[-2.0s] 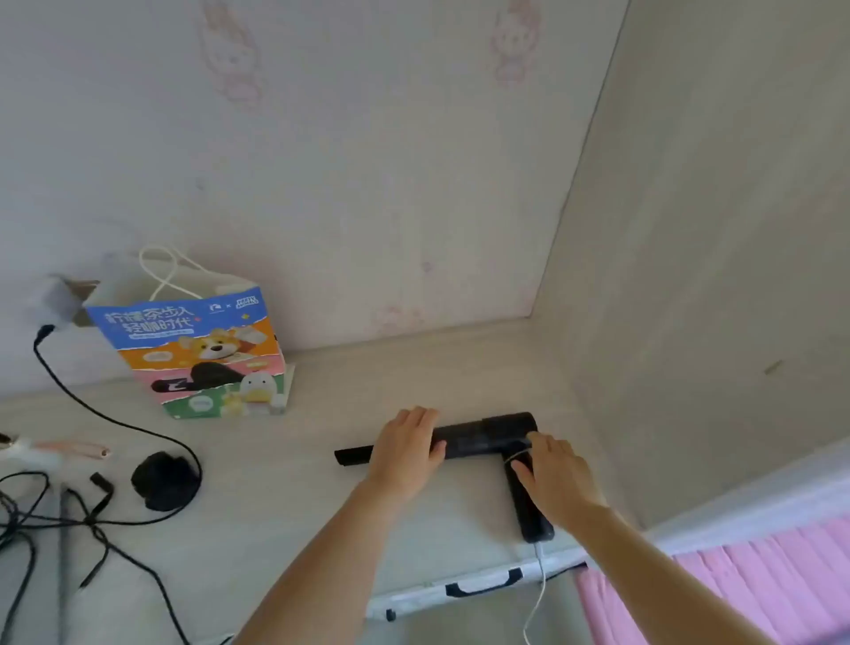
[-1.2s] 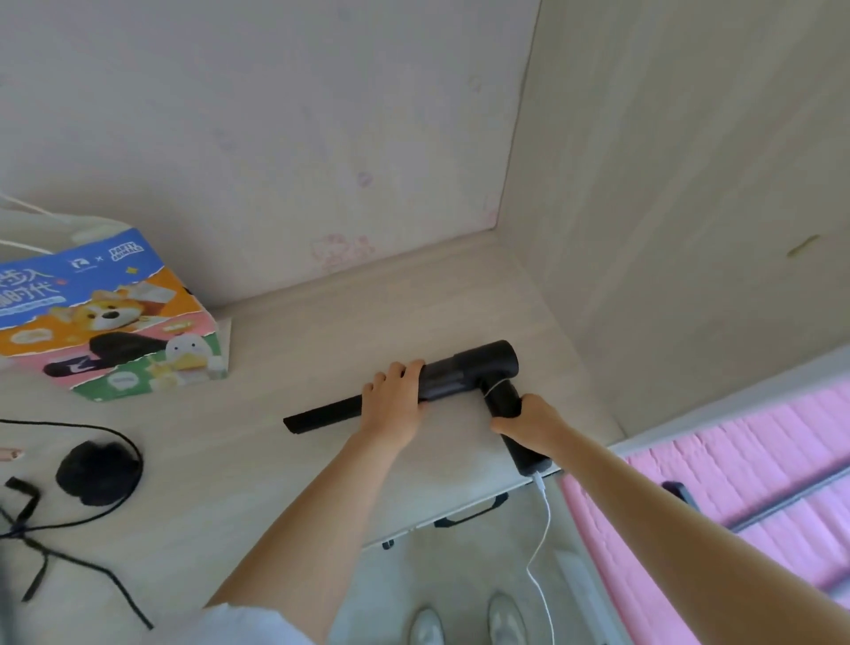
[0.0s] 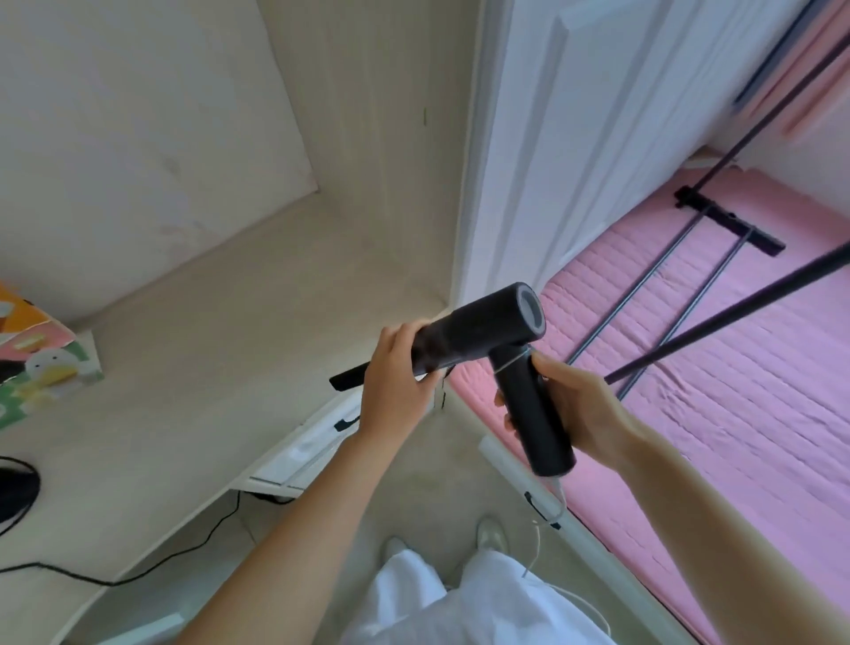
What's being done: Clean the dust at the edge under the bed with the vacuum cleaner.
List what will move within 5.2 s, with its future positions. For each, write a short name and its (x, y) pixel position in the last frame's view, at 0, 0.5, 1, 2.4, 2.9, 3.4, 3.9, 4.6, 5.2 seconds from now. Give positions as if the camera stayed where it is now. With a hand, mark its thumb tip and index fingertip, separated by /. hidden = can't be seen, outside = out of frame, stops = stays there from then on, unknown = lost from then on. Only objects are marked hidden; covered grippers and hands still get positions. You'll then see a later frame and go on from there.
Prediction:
black handheld vacuum cleaner: (475, 330) (585, 341) (543, 399) (466, 447) (486, 462) (484, 456) (471, 463) (448, 454) (458, 446)
left hand: (435, 368)/(430, 327) (546, 379)/(537, 344) (516, 427)/(511, 394) (473, 412)/(479, 395) (481, 417)/(485, 396) (479, 417)/(482, 394) (477, 418)/(484, 397) (478, 410)/(481, 393) (485, 409)/(488, 390)
right hand: (525, 363)/(501, 375) (638, 372)/(618, 384) (550, 416)/(563, 428) (481, 462)/(476, 461) (503, 477)/(497, 482) (501, 472)/(495, 478) (474, 474)/(478, 470) (452, 466)/(452, 465) (454, 457)/(459, 445)

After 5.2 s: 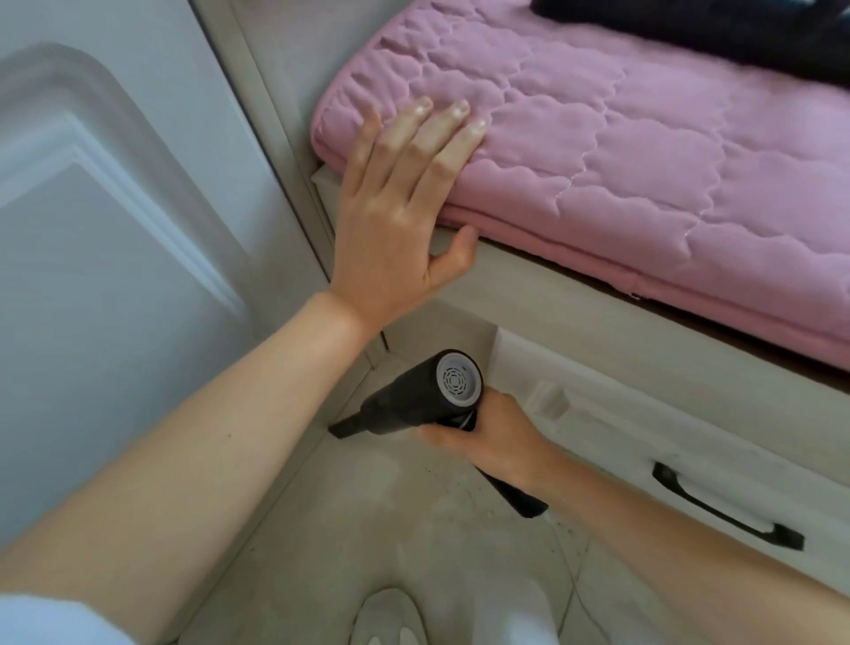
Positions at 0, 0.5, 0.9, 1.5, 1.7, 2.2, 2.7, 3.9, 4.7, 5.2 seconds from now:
black handheld vacuum cleaner: (425, 394) (446, 369) (456, 369) (448, 367) (459, 369) (461, 373) (460, 385) (436, 418) (450, 444) (481, 408)
left hand: (469, 202)/(461, 124) (473, 207)/(462, 139) (479, 209)/(464, 141) (480, 207)/(464, 139) (481, 207)/(463, 139) (480, 207)/(462, 138) (480, 205)/(461, 137) (461, 203)/(453, 140) (475, 210)/(455, 143) (514, 210)/(525, 132)
right hand: (421, 428)/(426, 391) (445, 399)/(456, 363) (453, 398)/(474, 346) (446, 397)/(472, 349) (457, 398)/(481, 354) (459, 402)/(482, 363) (464, 415)/(475, 373) (441, 453)/(443, 412) (448, 487)/(463, 460) (484, 441)/(493, 400)

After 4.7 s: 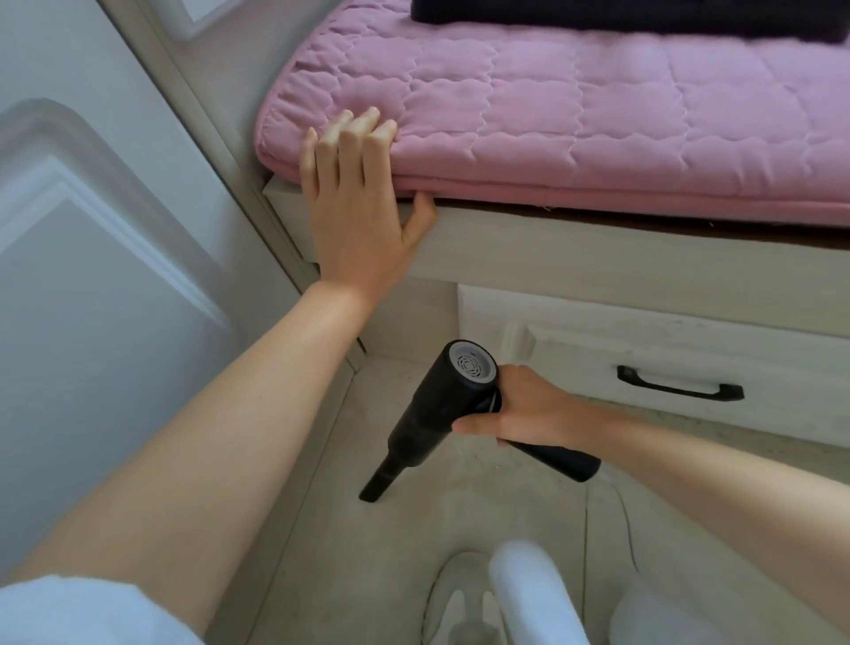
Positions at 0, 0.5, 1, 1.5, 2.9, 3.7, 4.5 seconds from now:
black handheld vacuum cleaner: (444, 392) (462, 357) (460, 336) (449, 338) (475, 372) (485, 390) (506, 382)
left hand: (411, 184)/(380, 134) (443, 175)/(434, 111) (448, 185)/(423, 123) (498, 185)/(476, 122) (500, 193)/(471, 121) stops
right hand: (452, 427)/(459, 403) (471, 382)/(469, 347) (469, 363)/(464, 317) (456, 364)/(462, 321) (487, 404)/(486, 362) (504, 422)/(498, 391) (525, 415)/(515, 378)

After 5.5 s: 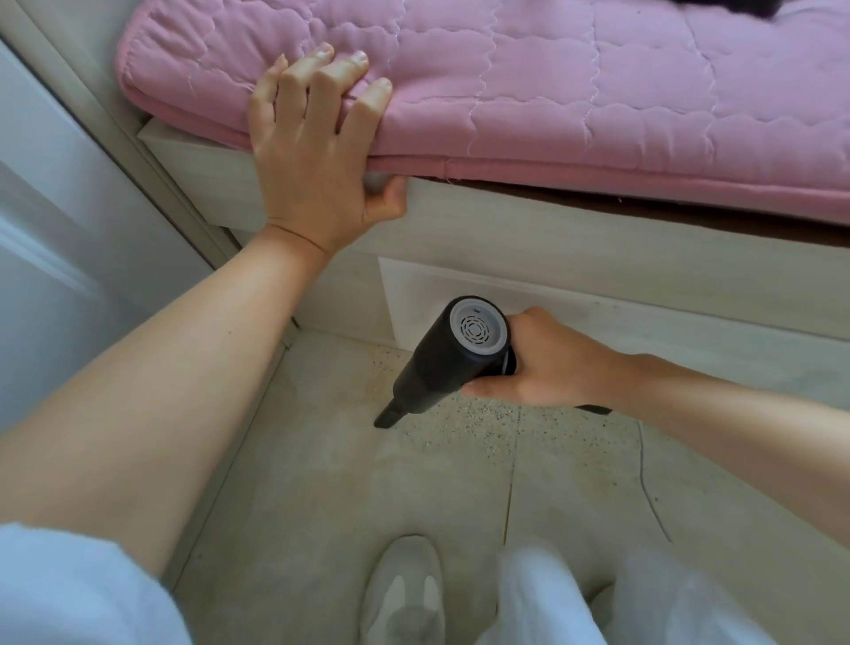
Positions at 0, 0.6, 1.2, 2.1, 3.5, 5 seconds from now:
black handheld vacuum cleaner: (445, 356) (452, 351) (450, 352) (435, 339) (474, 339) (483, 361)
left hand: (404, 152)/(371, 76) (449, 152)/(446, 59) (477, 144)/(474, 62) (482, 144)/(476, 64) (478, 146)/(467, 74) (473, 147)/(468, 72)
right hand: (464, 391)/(452, 348) (469, 389)/(458, 350) (466, 385)/(463, 347) (448, 370)/(454, 311) (483, 372)/(489, 314) (497, 398)/(493, 350)

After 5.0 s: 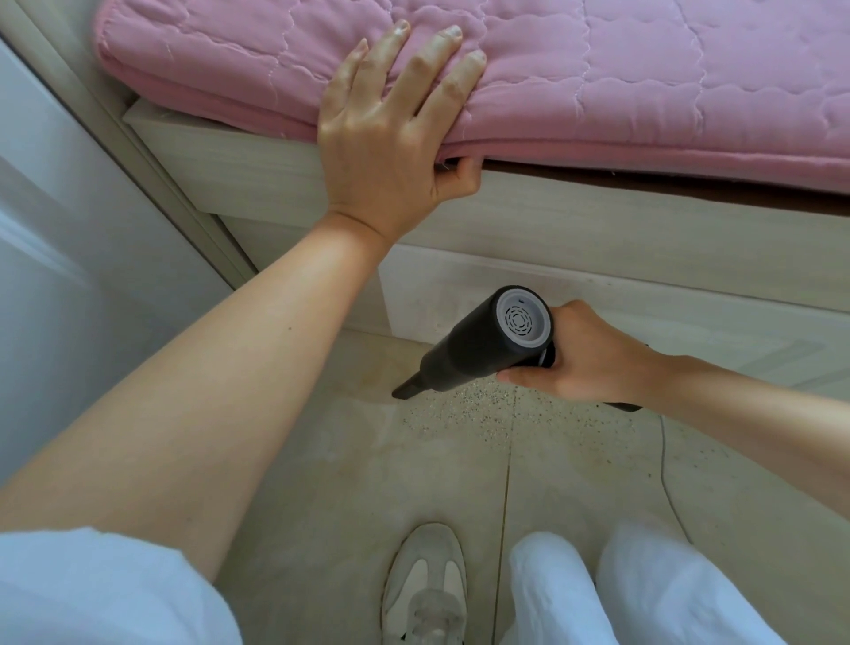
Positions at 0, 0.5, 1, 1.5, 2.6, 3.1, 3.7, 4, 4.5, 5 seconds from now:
black handheld vacuum cleaner: (481, 340) (491, 356) (474, 376) (519, 368) (515, 339) (501, 353) (490, 353) (522, 353) (545, 341) (540, 342)
left hand: (467, 124)/(461, 48) (472, 124)/(462, 46) (475, 124)/(462, 43) (494, 137)/(468, 40) (533, 132)/(504, 55) stops
right hand: (496, 376)/(490, 329) (510, 392)/(497, 351) (493, 410)/(479, 374) (543, 403)/(531, 365) (533, 375)/(529, 328) (528, 381)/(523, 331) (517, 382)/(513, 333) (548, 382)/(541, 329) (566, 376)/(562, 330) (560, 378)/(556, 332)

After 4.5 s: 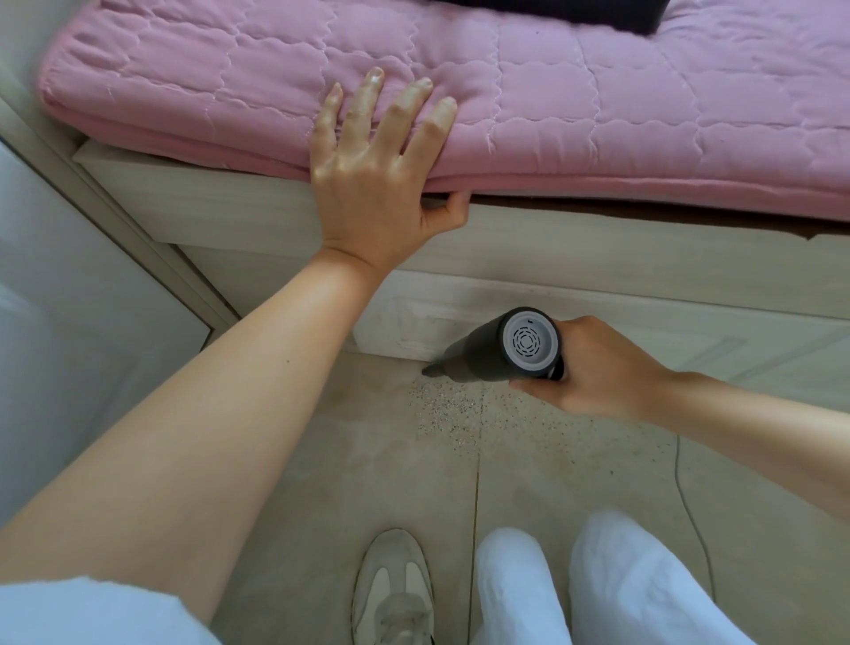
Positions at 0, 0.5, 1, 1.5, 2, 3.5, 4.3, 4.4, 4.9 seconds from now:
black handheld vacuum cleaner: (493, 350) (488, 351) (492, 351) (504, 362) (507, 376) (541, 397) (530, 370) (527, 371) (495, 380)
left hand: (460, 162)/(429, 95) (458, 160)/(430, 91) (493, 169)/(468, 92) (514, 176)/(488, 107) (513, 180)/(491, 107) (521, 169)/(493, 102) stops
right hand: (513, 382)/(508, 338) (507, 384)/(503, 341) (511, 384)/(508, 340) (521, 395)/(519, 360) (528, 411)/(524, 371) (568, 427)/(561, 395) (548, 400)/(543, 347) (546, 401)/(541, 347) (522, 410)/(522, 365)

